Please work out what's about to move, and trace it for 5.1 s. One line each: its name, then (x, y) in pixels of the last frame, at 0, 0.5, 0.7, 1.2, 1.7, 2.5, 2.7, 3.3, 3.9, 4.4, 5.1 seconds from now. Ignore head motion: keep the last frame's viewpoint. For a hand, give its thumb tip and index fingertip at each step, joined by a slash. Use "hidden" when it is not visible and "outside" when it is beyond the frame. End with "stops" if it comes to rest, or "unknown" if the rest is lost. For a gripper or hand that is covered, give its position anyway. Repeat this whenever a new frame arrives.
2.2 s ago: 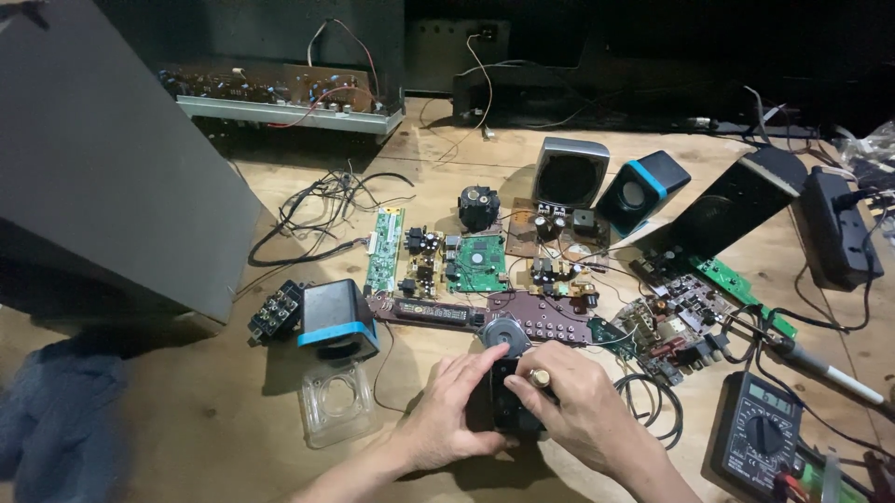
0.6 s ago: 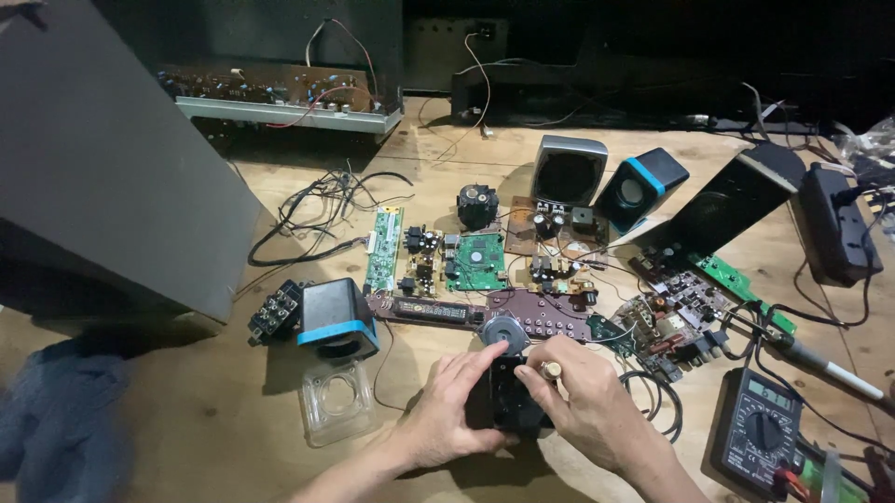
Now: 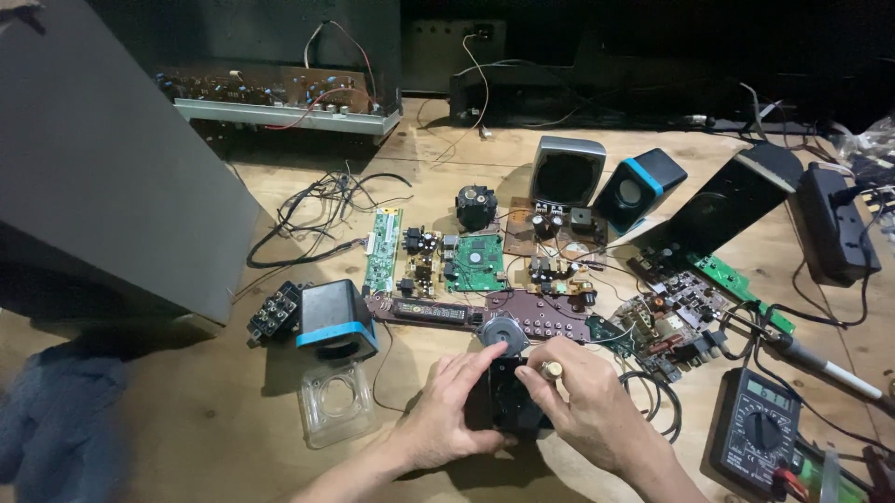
small screwdriver with a gold cap: (548, 370) (542, 375) (535, 378) (544, 384) (562, 402) stops
right hand: (524, 373)/(533, 374) (518, 379)/(527, 378) (510, 383)/(523, 381) (519, 390)/(532, 387) (554, 407)/(549, 399) stops

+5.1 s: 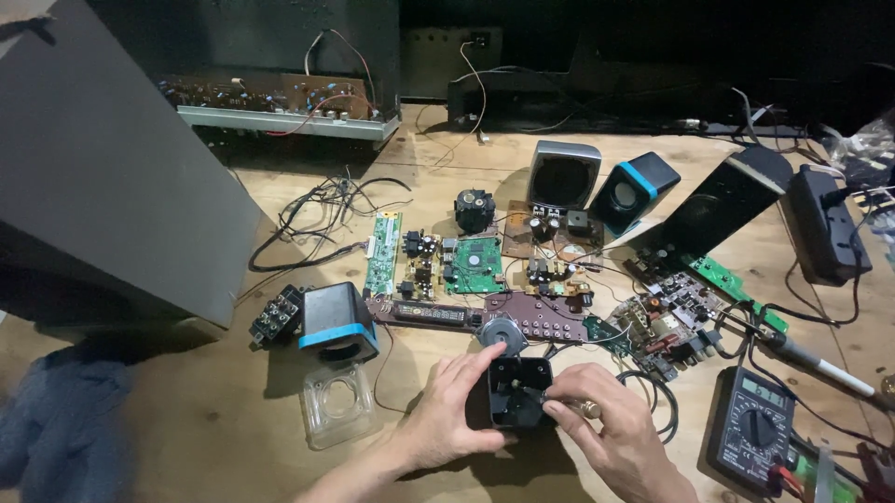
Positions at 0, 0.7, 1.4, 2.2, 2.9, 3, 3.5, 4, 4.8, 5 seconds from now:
right hand: (551, 403)/(550, 398) (549, 401)/(548, 397) (549, 403)/(550, 401) (552, 402)/(550, 398) (552, 405)/(551, 401) (549, 404)/(548, 399) (547, 405)/(549, 400) (546, 405)/(548, 400) (550, 394)/(551, 391) (538, 385)/(543, 386)

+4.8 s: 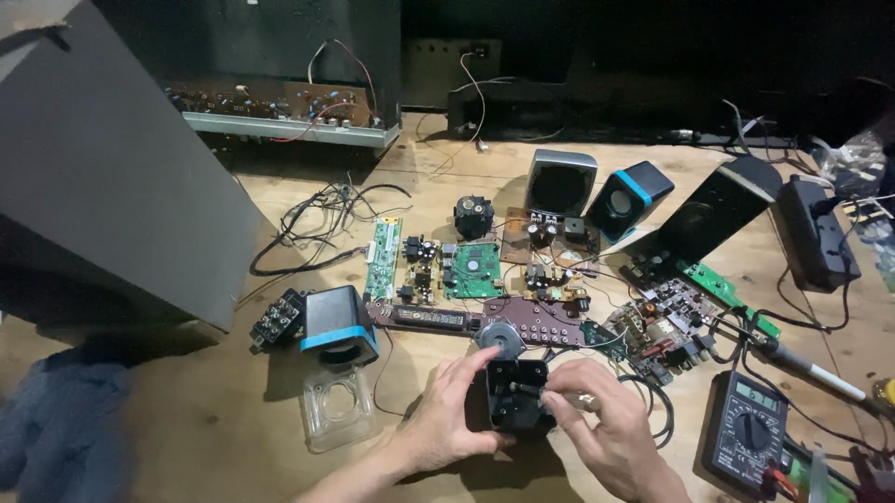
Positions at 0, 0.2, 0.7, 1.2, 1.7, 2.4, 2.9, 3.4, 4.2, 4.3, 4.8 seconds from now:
right hand: (548, 395)/(549, 393) (536, 387)/(542, 387) (530, 389)/(534, 384) (529, 389)/(533, 389) (526, 391)/(531, 388) (528, 395)/(536, 390) (526, 397)/(536, 393) (527, 397)/(536, 400) (545, 386)/(550, 391) stops

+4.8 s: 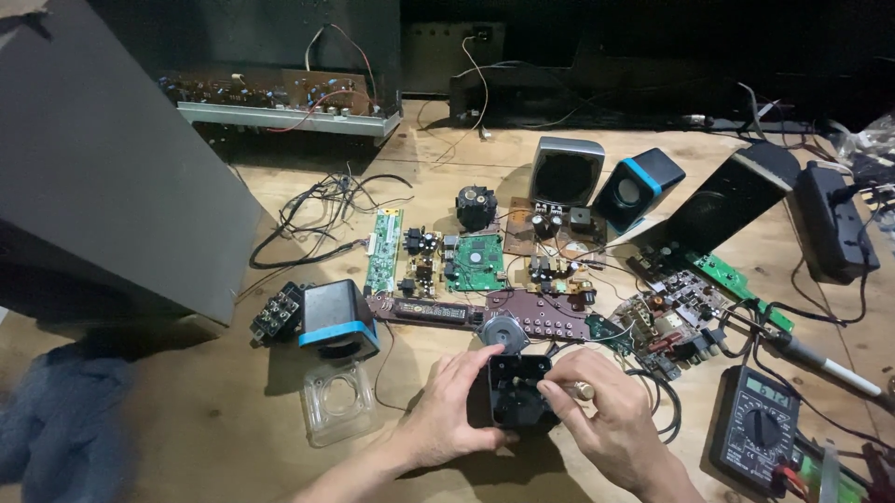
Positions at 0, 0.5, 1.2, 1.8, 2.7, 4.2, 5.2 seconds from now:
right hand: (545, 385)/(551, 388) (538, 394)/(545, 391) (536, 393)/(543, 392) (541, 389)/(547, 388) (546, 383)/(554, 387) (525, 390)/(533, 387) (531, 391)/(541, 392)

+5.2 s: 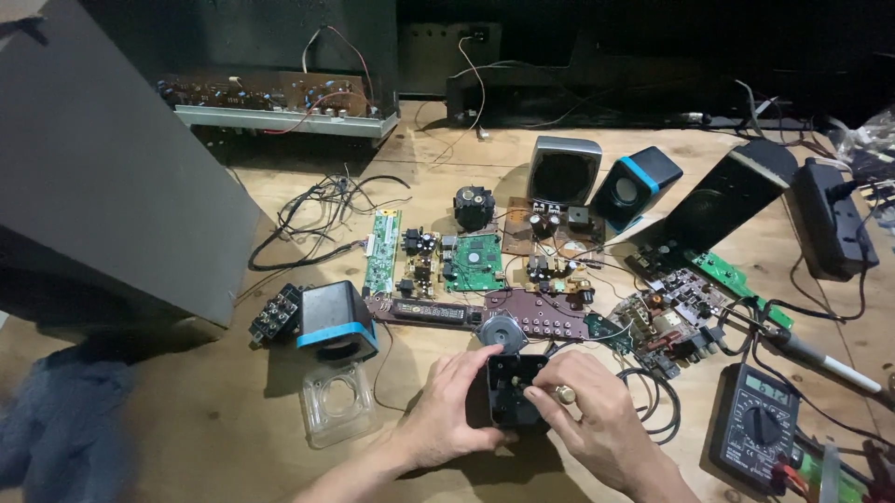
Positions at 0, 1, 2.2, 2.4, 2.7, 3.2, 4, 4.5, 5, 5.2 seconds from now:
small screwdriver with a gold cap: (550, 390) (553, 389) (552, 387) (561, 389) (557, 387) (551, 385) (557, 387) (567, 402) stops
right hand: (529, 391)/(539, 392) (532, 389)/(541, 390) (533, 387)/(539, 386) (543, 385)/(550, 391) (538, 384)/(544, 387) (531, 384)/(540, 385) (540, 384)/(544, 385) (549, 398)/(554, 405) (556, 396)/(555, 398) (550, 396)/(553, 397)

